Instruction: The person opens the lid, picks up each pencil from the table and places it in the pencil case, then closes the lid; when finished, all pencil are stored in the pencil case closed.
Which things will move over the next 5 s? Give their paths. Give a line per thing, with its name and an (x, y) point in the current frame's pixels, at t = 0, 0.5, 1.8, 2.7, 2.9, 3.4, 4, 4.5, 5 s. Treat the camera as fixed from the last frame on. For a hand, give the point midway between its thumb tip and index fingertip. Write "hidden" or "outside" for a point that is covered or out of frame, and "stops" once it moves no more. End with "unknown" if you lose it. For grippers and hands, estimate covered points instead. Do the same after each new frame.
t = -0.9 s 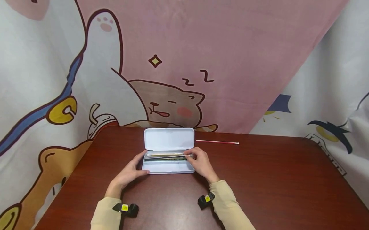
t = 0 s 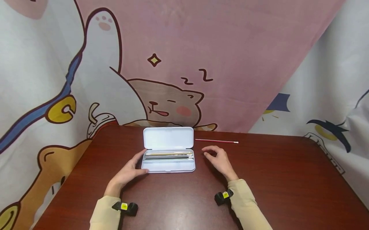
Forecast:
red pencil: (217, 141) (217, 141) (218, 143) (219, 150) (220, 150) (215, 152) (205, 152) (194, 152) (179, 152)
right hand: (208, 152) (225, 147) (236, 146) (239, 152) (240, 153) (237, 155) (225, 154) (213, 153) (199, 152)

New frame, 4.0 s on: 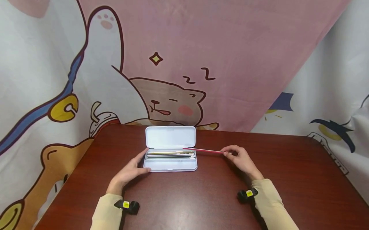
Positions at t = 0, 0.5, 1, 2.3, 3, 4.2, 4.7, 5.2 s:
white hinged pencil case: (171, 150) (171, 150) (171, 150) (170, 150) (170, 151) (169, 158) stops
red pencil: (206, 151) (195, 151) (181, 151) (170, 153) (170, 153) hidden hidden hidden
right hand: (227, 153) (215, 153) (201, 152) (201, 141) (199, 134) (199, 153) (198, 159) (197, 164)

